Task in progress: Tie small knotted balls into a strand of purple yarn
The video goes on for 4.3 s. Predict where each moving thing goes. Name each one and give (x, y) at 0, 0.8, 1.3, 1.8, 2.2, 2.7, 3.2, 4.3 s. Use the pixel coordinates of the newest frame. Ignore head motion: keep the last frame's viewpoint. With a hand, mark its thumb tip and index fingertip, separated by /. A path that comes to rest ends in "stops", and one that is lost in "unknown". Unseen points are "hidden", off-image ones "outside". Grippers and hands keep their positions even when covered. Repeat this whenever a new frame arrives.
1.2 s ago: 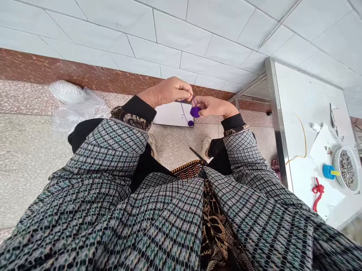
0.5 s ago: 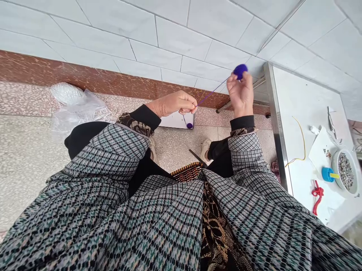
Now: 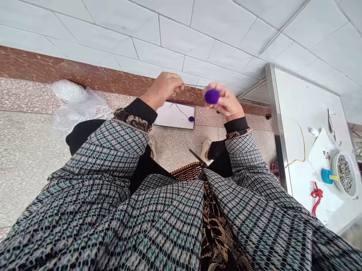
large purple yarn ball: (212, 96) (224, 76) (247, 73) (208, 130) (204, 107) (211, 81) (217, 74) (232, 80)
left hand: (181, 87)/(181, 90) (197, 108)/(194, 112) (195, 103)/(192, 108) (185, 103)/(184, 108) (199, 122)/(192, 127) (194, 102)/(191, 106) (192, 102)/(189, 106) (196, 93)/(191, 97)
right hand: (211, 99)/(204, 90) (225, 70)/(217, 77) (248, 71)/(242, 77) (209, 139)/(204, 122) (197, 109)/(204, 102) (206, 82)/(211, 82) (214, 72)/(215, 74) (236, 80)/(223, 79)

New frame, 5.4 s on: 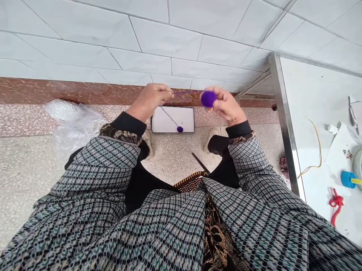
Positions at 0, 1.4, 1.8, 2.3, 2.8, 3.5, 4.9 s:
large purple yarn ball: (209, 99) (195, 121) (204, 89) (226, 78) (218, 108) (196, 99) (204, 123)
small purple yarn ball: (180, 129) (181, 113) (182, 120) (184, 130) stops
left hand: (175, 94)/(171, 97) (179, 93)/(172, 99) (189, 115)/(184, 120) (184, 105)/(182, 111) (189, 102)/(181, 109) (192, 120)/(190, 124) (180, 103)/(176, 107)
right hand: (208, 104)/(203, 96) (196, 128)/(189, 119) (200, 88)/(204, 88) (226, 81)/(213, 76) (217, 116)/(205, 103) (192, 101)/(197, 94) (204, 130)/(198, 121)

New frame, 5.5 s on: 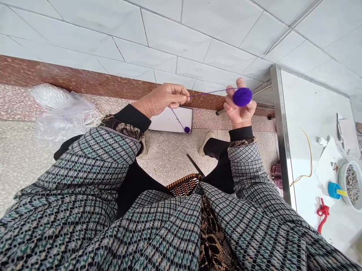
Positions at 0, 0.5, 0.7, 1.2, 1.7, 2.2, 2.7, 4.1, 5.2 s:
large purple yarn ball: (243, 96) (224, 89) (213, 97) (210, 119) (194, 118) (196, 108) (240, 83) (196, 110) (201, 113)
left hand: (190, 99)/(187, 102) (194, 117)/(192, 122) (190, 113)/(187, 116) (179, 94)/(178, 98) (186, 108)/(186, 112) (191, 115)/(187, 119) (195, 107)/(185, 111) (189, 114)/(187, 118) (190, 112)/(182, 115)
right hand: (242, 95)/(232, 83) (221, 86)/(224, 88) (208, 99)/(212, 95) (214, 124)/(205, 110) (195, 120)/(192, 110) (193, 111)/(196, 104) (243, 89)/(229, 77) (192, 113)/(195, 103) (201, 116)/(202, 110)

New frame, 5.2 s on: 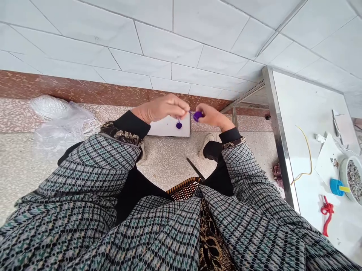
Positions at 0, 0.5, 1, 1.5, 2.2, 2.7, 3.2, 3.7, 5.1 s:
large purple yarn ball: (198, 116) (190, 100) (201, 107) (211, 84) (210, 87) (220, 86) (234, 100) (223, 86) (197, 123)
small purple yarn ball: (179, 125) (179, 125) (179, 125) (179, 125) (179, 125) (179, 125) (179, 125) (179, 125) (162, 115)
left hand: (186, 115)/(178, 118) (184, 117)/(181, 122) (180, 98)/(177, 96) (193, 106)/(188, 111) (191, 119)/(187, 124) (189, 117)/(186, 122) (182, 106)/(180, 111) (188, 121)/(186, 126) (184, 95)/(177, 101)
right hand: (198, 118)/(198, 113) (187, 106)/(190, 98) (206, 107)/(194, 94) (208, 84)/(211, 82) (201, 91)/(206, 89) (211, 88)/(214, 86) (238, 106)/(225, 91) (218, 88)/(220, 85) (198, 127)/(191, 123)

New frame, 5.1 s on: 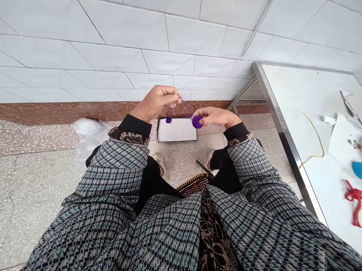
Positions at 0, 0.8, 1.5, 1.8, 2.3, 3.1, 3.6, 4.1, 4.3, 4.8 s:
large purple yarn ball: (198, 121) (196, 119) (194, 120) (203, 95) (224, 80) (214, 84) (208, 98) (198, 105) (185, 132) (187, 137)
small purple yarn ball: (169, 120) (173, 121) (175, 121) (173, 121) (170, 122) (176, 125) (185, 130) hidden hidden hidden
left hand: (183, 97)/(178, 102) (191, 115)/(189, 119) (184, 110)/(183, 114) (190, 119)/(188, 123) (184, 115)/(182, 119) (186, 120)/(184, 124) (180, 113)/(176, 116) (185, 136)/(183, 138) (175, 124)/(176, 127) (180, 132)/(179, 134)
right hand: (200, 124)/(193, 121) (194, 118)/(195, 111) (195, 121)/(194, 111) (198, 101)/(202, 97) (221, 76)/(215, 82) (210, 81)/(206, 84) (201, 95)/(196, 92) (193, 109)/(197, 103) (188, 134)/(183, 125) (189, 140)/(184, 132)

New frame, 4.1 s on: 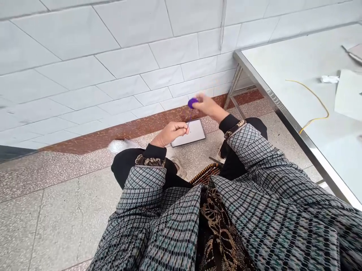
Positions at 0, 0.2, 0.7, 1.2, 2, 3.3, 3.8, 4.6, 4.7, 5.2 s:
large purple yarn ball: (193, 103) (187, 129) (190, 133) (202, 94) (191, 99) (188, 111) (208, 89) (198, 121) (196, 132) (192, 127)
small purple yarn ball: hidden hidden hidden (190, 127) (181, 138) hidden hidden (182, 130) (184, 130) hidden
left hand: (185, 131)/(185, 134) (176, 124)/(177, 126) (182, 129)/(182, 132) (178, 125)/(178, 128) (184, 129)/(184, 133) (187, 133)/(185, 137) (179, 123)/(180, 126) (173, 122)/(169, 129) (166, 113)/(162, 122) (186, 131)/(186, 134)
right hand: (190, 107)/(192, 101) (190, 130)/(184, 123) (192, 135)/(187, 129) (198, 89)/(197, 93) (185, 103)/(190, 100) (185, 115)/(189, 109) (196, 92)/(197, 93) (200, 123)/(196, 119) (200, 133)/(193, 129) (192, 129)/(189, 124)

